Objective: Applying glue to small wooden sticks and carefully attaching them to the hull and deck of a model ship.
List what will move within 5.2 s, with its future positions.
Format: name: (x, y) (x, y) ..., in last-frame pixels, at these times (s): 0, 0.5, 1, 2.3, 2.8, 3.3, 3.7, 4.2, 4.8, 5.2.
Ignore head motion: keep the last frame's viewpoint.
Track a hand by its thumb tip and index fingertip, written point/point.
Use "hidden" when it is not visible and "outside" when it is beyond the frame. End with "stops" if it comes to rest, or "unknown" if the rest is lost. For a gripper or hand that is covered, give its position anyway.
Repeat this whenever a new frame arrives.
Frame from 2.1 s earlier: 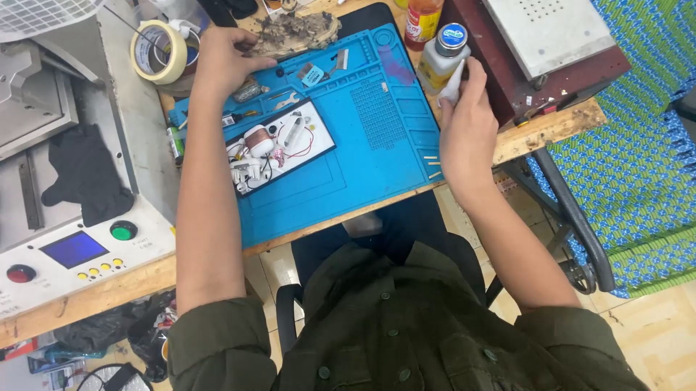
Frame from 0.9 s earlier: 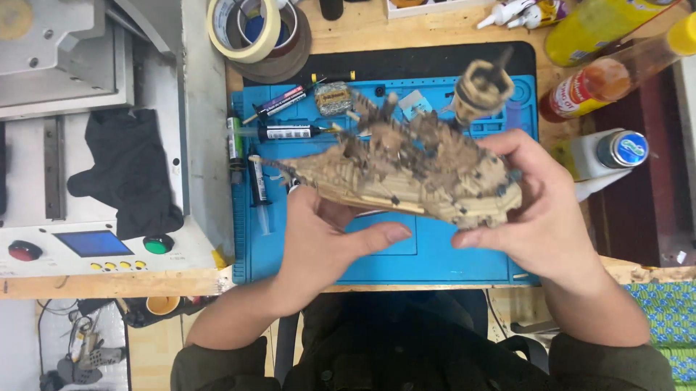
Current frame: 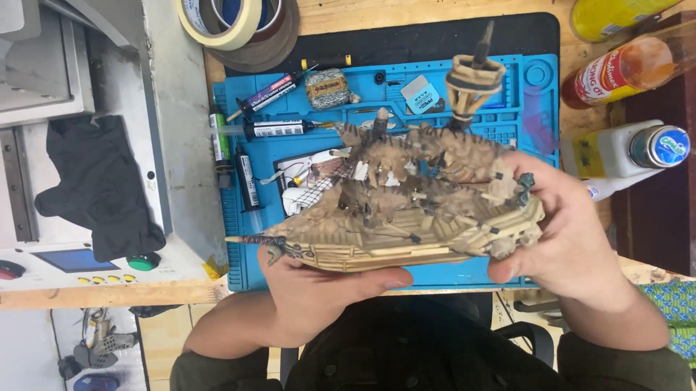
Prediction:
wooden model ship: (402, 212) (399, 211) (410, 210) (394, 243) (402, 235) (408, 218) (405, 218) (391, 219) (388, 217) (413, 205)
left hand: (400, 281)/(336, 281) (390, 282)/(354, 241) (389, 263)/(325, 292) (347, 226)/(357, 189) (391, 263)/(356, 192) (394, 265)/(350, 212) (403, 278)/(345, 237) (423, 289)/(335, 226) (424, 290)/(360, 218) (374, 247)/(378, 249)
right hand: (499, 276)/(479, 197) (492, 261)/(452, 181) (479, 285)/(476, 182) (461, 278)/(474, 189) (465, 284)/(472, 180) (476, 259)/(462, 154) (481, 235)/(452, 166) (476, 235)/(431, 177) (479, 242)/(429, 180) (483, 307)/(503, 215)

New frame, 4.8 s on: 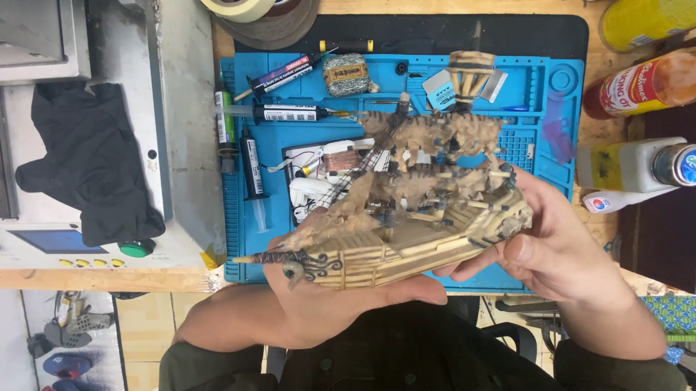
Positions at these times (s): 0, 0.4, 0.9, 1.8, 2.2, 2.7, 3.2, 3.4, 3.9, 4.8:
wooden model ship: (408, 217) (437, 206) (436, 211) (405, 197) (397, 204) (415, 217) (440, 206) (445, 195) (439, 188) (431, 181)
left hand: (436, 293)/(380, 217) (399, 250)/(396, 251) (399, 243)/(405, 219) (399, 253)/(374, 256) (352, 229)/(438, 242) (448, 290)/(369, 274) (348, 222)/(444, 248) (423, 257)/(333, 278) (410, 246)/(338, 275) (419, 234)/(419, 226)
right hand: (516, 253)/(453, 180) (501, 317)/(528, 223) (522, 316)/(533, 242) (517, 235)/(482, 178) (507, 227)/(466, 207) (515, 235)/(484, 208) (514, 251)/(501, 189) (514, 255)/(509, 177) (505, 250)/(518, 173) (489, 239)/(504, 148)

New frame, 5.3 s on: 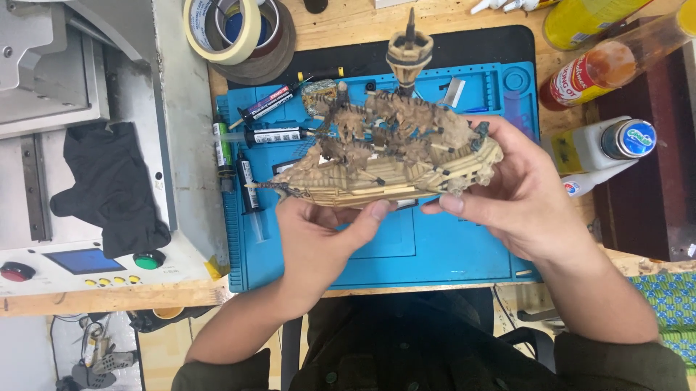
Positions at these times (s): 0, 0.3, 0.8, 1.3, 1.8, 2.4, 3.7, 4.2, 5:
wooden model ship: (386, 161) (383, 139) (370, 124) (359, 116) (368, 128) (384, 130) (384, 126) (379, 119) (395, 130)
small wooden stick: hidden hidden (529, 264) (529, 264) (529, 264) (528, 262) (564, 262) (404, 207) (401, 200)
left hand: (383, 207)/(323, 250) (383, 189)/(329, 231) (375, 173)/(374, 145) (362, 159)/(359, 140) (381, 164)/(366, 147) (382, 175)/(383, 148) (381, 173)/(382, 148) (387, 170)/(373, 144) (397, 175)/(380, 156)
right hand: (443, 204)/(446, 130) (440, 186)/(449, 118) (475, 152)/(482, 74) (628, 298)/(644, 292) (544, 273)/(550, 266) (537, 271)/(537, 266) (575, 268)/(583, 269) (421, 213)/(449, 194) (417, 205)/(451, 190)

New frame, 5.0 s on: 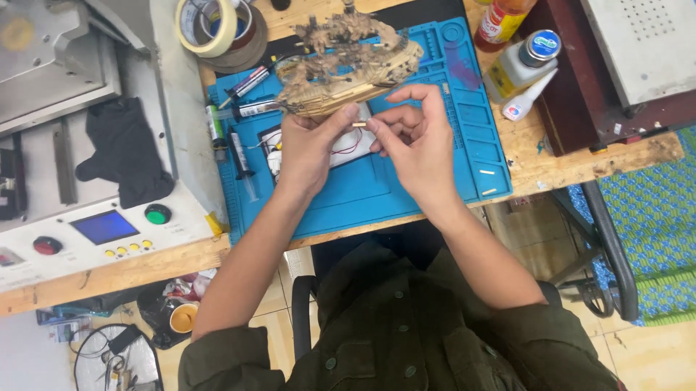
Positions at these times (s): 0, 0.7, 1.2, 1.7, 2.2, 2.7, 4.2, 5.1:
wooden model ship: (348, 72) (336, 83) (345, 94) (346, 90) (360, 77) (368, 79) (367, 92) (382, 89)
small wooden stick: (360, 124) (490, 176) stops
small wooden stick: (489, 191) (489, 191) (489, 191) (486, 194) (428, 149) (387, 118) hidden (409, 194)
left hand: (355, 107)/(343, 101) (342, 108)/(339, 105) (343, 117)/(336, 99) (346, 116)/(342, 105) (362, 115)/(368, 117) (371, 119)/(373, 109) (367, 125)/(370, 118) (381, 127)/(385, 128)
right hand: (372, 123)/(395, 102) (496, 177)/(499, 171) (509, 179)/(514, 172) (497, 174)/(507, 179) (436, 143)/(442, 134) (391, 114)/(397, 103) (507, 170)/(507, 163) (413, 185)/(408, 173)

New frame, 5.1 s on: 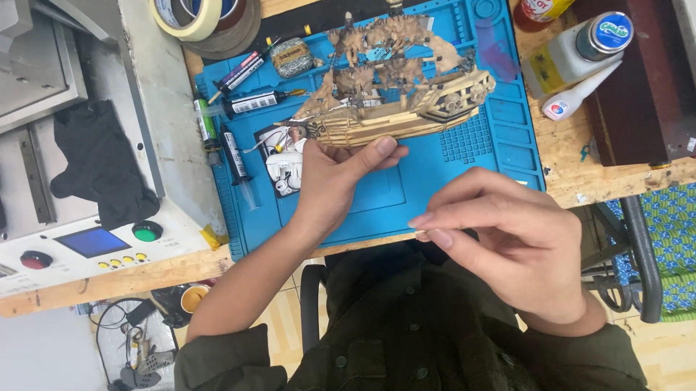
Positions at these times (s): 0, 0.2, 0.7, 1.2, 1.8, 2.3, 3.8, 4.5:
wooden model ship: (391, 98) (391, 101) (398, 106) (402, 111) (384, 94) (393, 95) (409, 105) (390, 107)
small wooden stick: (421, 232) (419, 235) (388, 144) (384, 141) hidden hidden hidden hidden
left hand: (390, 146)/(394, 143) (389, 148)/(392, 149) (393, 158)/(396, 140) (392, 160)/(400, 149) (367, 129)/(378, 160) (375, 140)/(378, 126) (377, 144)/(356, 118) (367, 137)/(372, 160)
right hand: (426, 234)/(421, 221) (425, 239)/(424, 224) (424, 134)/(405, 130) (401, 131)/(391, 127) (463, 123)/(512, 77) (418, 124)/(472, 59) (400, 137)/(520, 62) (392, 120)/(414, 114)

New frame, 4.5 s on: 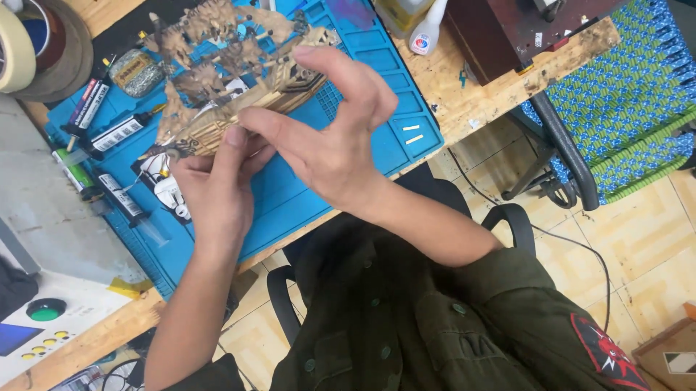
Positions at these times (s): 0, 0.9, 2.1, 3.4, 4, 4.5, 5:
wooden model ship: (241, 92) (243, 84) (236, 80) (246, 83) (245, 79) (276, 85) (273, 93)
small wooden stick: (411, 128) (411, 128) (409, 128) hidden (325, 207) (266, 140) (244, 139)
left hand: (237, 131)/(258, 151) (239, 123)/(253, 131) (232, 120)/(256, 148) (238, 127)/(259, 146) (242, 127)/(268, 137) (264, 143)/(285, 169) (274, 144)/(257, 173)
right hand: (244, 107)/(256, 93) (422, 132)/(429, 135) (414, 118)/(420, 116) (378, 184)/(350, 173) (337, 207)/(331, 191) (294, 121)/(280, 120) (269, 118)/(254, 119)

